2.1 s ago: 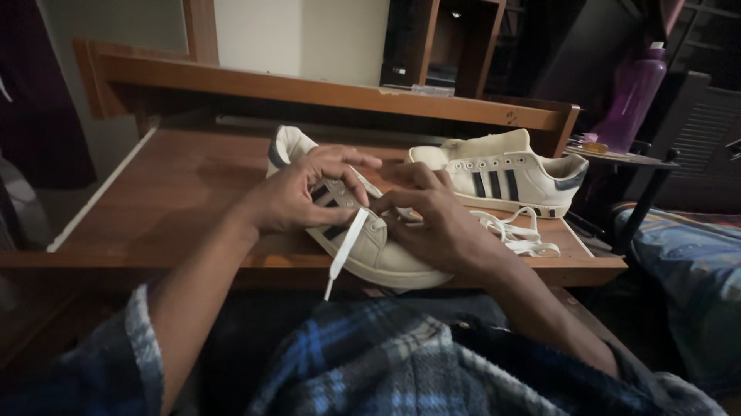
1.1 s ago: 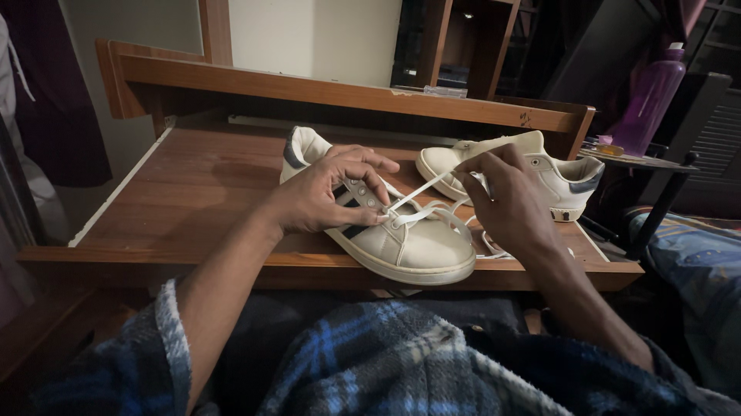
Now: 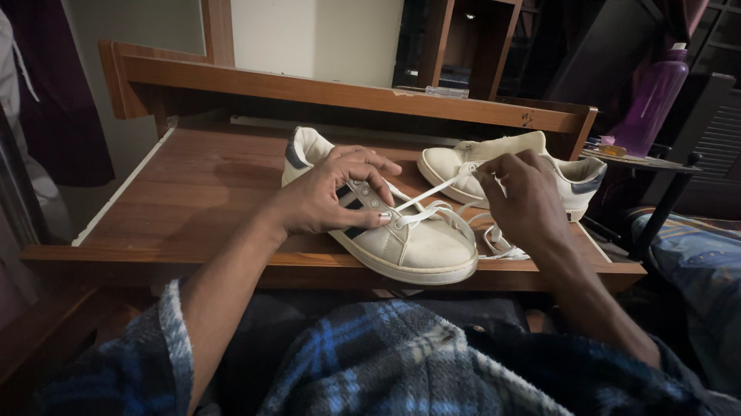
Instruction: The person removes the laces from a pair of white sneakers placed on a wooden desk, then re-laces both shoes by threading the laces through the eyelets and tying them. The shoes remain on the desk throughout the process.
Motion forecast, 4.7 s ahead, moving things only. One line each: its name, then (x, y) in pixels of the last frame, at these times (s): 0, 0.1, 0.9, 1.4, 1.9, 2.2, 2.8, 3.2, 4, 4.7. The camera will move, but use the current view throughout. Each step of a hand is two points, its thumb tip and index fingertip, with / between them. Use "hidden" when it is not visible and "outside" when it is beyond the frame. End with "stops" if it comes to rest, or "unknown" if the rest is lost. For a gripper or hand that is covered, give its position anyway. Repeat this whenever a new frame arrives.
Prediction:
flat white shoelace: (428, 199) (429, 197) (445, 211) (444, 210) (412, 215) (408, 209) (425, 218) (418, 214) (404, 216) (382, 193)
left hand: (379, 229)/(381, 205) (379, 228)/(381, 205) (371, 231)/(372, 208) (398, 244)/(380, 211) (395, 231)/(392, 214) (390, 231)/(391, 215) (391, 252)/(392, 218) (397, 241)/(393, 214) (389, 229)/(389, 217) (349, 169)/(339, 164)
right hand: (478, 174)/(488, 173) (481, 170)/(490, 170) (545, 145)/(546, 154) (453, 200)/(455, 172) (428, 240)/(427, 221) (417, 242)/(404, 233) (439, 237)/(440, 232) (424, 235)/(425, 243) (425, 240)/(411, 223) (420, 244)/(413, 231)

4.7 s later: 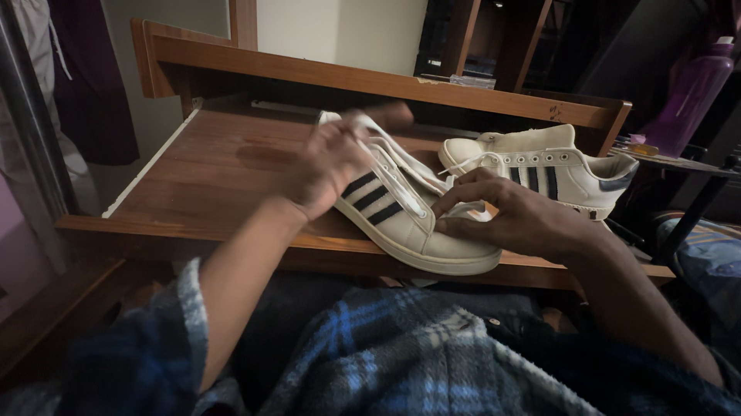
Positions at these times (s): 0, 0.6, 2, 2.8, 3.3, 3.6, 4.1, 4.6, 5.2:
flat white shoelace: (403, 179) (389, 220) (436, 206) (426, 209) (425, 212) (433, 208) (414, 219) (436, 207) (441, 201)
left hand: (373, 152)/(363, 146) (389, 99)/(395, 89) (418, 238)/(418, 210) (410, 230)/(409, 183) (405, 234)/(387, 194) (401, 233)/(389, 197) (407, 259)/(413, 218) (408, 255)/(408, 218) (411, 256)/(404, 218)
right hand: (441, 231)/(432, 218) (438, 232)/(430, 215) (463, 204)/(461, 207) (444, 225)/(434, 202) (450, 211)/(443, 210) (472, 196)/(460, 191) (437, 231)/(434, 224) (473, 198)/(462, 185) (467, 204)/(471, 176)

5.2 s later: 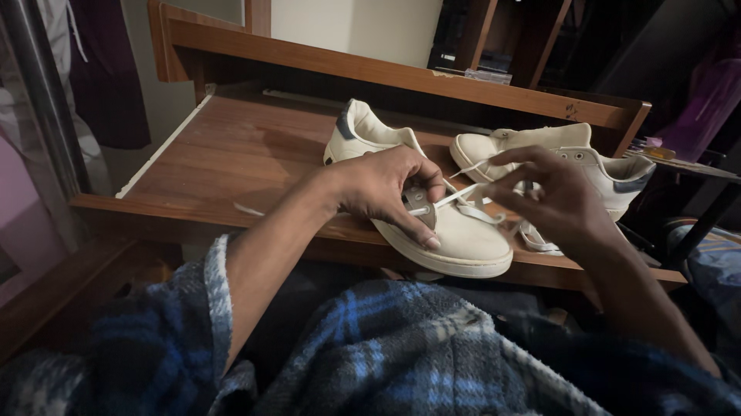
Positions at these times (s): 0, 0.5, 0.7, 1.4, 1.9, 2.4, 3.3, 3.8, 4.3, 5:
flat white shoelace: (461, 195) (448, 207) (453, 199) (459, 193) (454, 204) (461, 206) (498, 192) (481, 199) (565, 209) (470, 204)
left hand: (430, 249)/(424, 210) (430, 250)/(423, 209) (429, 250)/(424, 210) (426, 248)/(416, 209) (429, 251)/(421, 211) (429, 250)/(418, 210) (426, 251)/(418, 207) (427, 252)/(430, 206) (429, 252)/(434, 208) (465, 206)/(447, 199)
right hand: (487, 199)/(492, 171) (457, 221)/(452, 203) (466, 207)/(462, 194) (476, 205)/(477, 194) (453, 226)/(447, 207) (460, 230)/(453, 205) (555, 159)/(589, 105) (500, 226)/(499, 225) (616, 191)/(513, 197) (524, 166)/(515, 152)

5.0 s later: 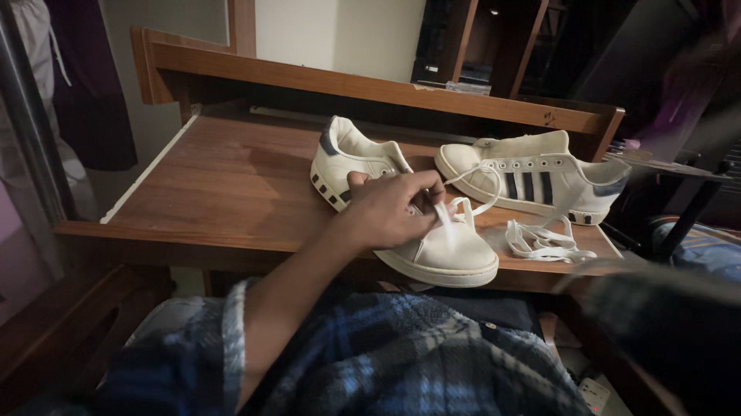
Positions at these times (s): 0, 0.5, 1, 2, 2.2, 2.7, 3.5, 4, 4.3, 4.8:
flat white shoelace: (457, 216) (434, 240) (426, 243) (403, 274) (396, 266) (459, 211) (474, 213) (461, 211) (504, 194) (459, 233)
left hand: (452, 218)/(435, 212) (435, 210)/(427, 204) (406, 183)/(417, 191) (435, 216)/(427, 212) (437, 216)/(428, 212) (436, 213)/(428, 208) (445, 219)/(436, 211) (456, 223)/(445, 215) stops
right hand: (506, 178)/(498, 164) (461, 221)/(459, 210) (471, 208)/(472, 226) (515, 178)/(538, 158) (466, 196)/(465, 199) (550, 170)/(549, 170) (506, 185)/(507, 179) (507, 176)/(491, 197) (555, 173)/(555, 174) (460, 199)/(450, 206)

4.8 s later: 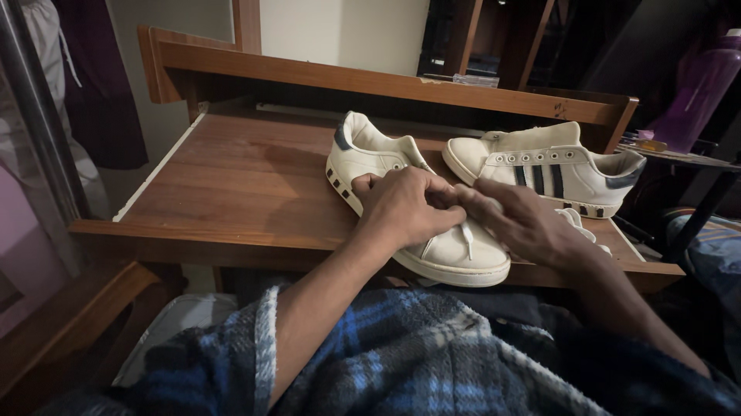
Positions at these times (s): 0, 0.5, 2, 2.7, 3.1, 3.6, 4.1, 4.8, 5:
white sneaker with dark stripes: (411, 206) (411, 205) (415, 204) (325, 171) (306, 170) (307, 173) (311, 174) (316, 173) (310, 171)
white sneaker with dark stripes: (541, 171) (541, 171) (541, 171) (541, 171) (538, 175) (557, 91) (396, 193) (384, 181) (379, 178)
flat white shoelace: (468, 229) (506, 192) (546, 230) stops
left hand: (460, 219)/(454, 210) (467, 217)/(452, 215) (404, 158)/(349, 163) (352, 187)/(329, 112) (325, 168)/(312, 107) (327, 168)/(314, 108) (334, 169)/(320, 110) (333, 169)/(305, 132) (326, 168)/(301, 130)
right hand: (469, 194)/(458, 201) (545, 155)/(511, 167) (453, 300)/(443, 177) (548, 151)/(557, 141) (548, 170)/(562, 187) (608, 77)/(601, 77) (402, 155)/(403, 137) (386, 138)/(399, 123) (382, 139)/(414, 116)

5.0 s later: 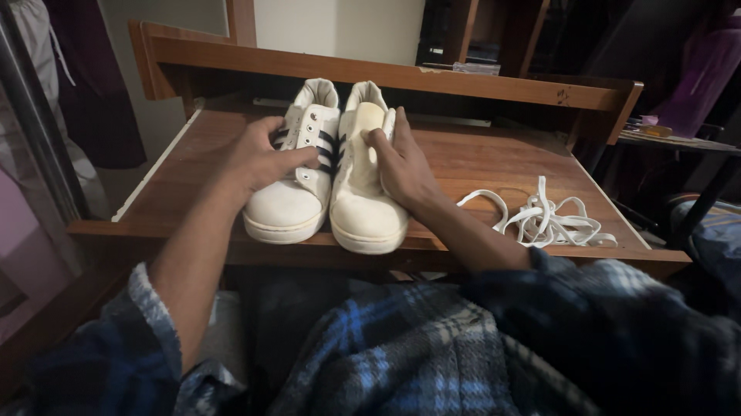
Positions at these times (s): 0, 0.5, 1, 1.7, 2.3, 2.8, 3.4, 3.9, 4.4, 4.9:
flat white shoelace: (533, 215) (533, 215) (533, 215) (533, 215) (533, 215) (533, 215) (533, 215) (530, 202) (512, 149) (454, 132)
left hand: (316, 162)/(291, 125) (317, 143)/(280, 96) (325, 106)/(317, 76) (315, 124)/(325, 124) (364, 156)/(360, 128) (361, 154)/(363, 100) (427, 189)/(412, 120) (503, 217)/(505, 211) (405, 102)/(432, 104) (360, 75)/(368, 72)
right hand: (371, 130)/(404, 106) (364, 129)/(414, 97) (348, 154)/(363, 102) (359, 147)/(372, 143) (378, 168)/(384, 158) (375, 167)/(376, 156) (537, 170)/(532, 150) (549, 203)/(542, 195) (579, 194)/(568, 172) (599, 180)/(584, 171)

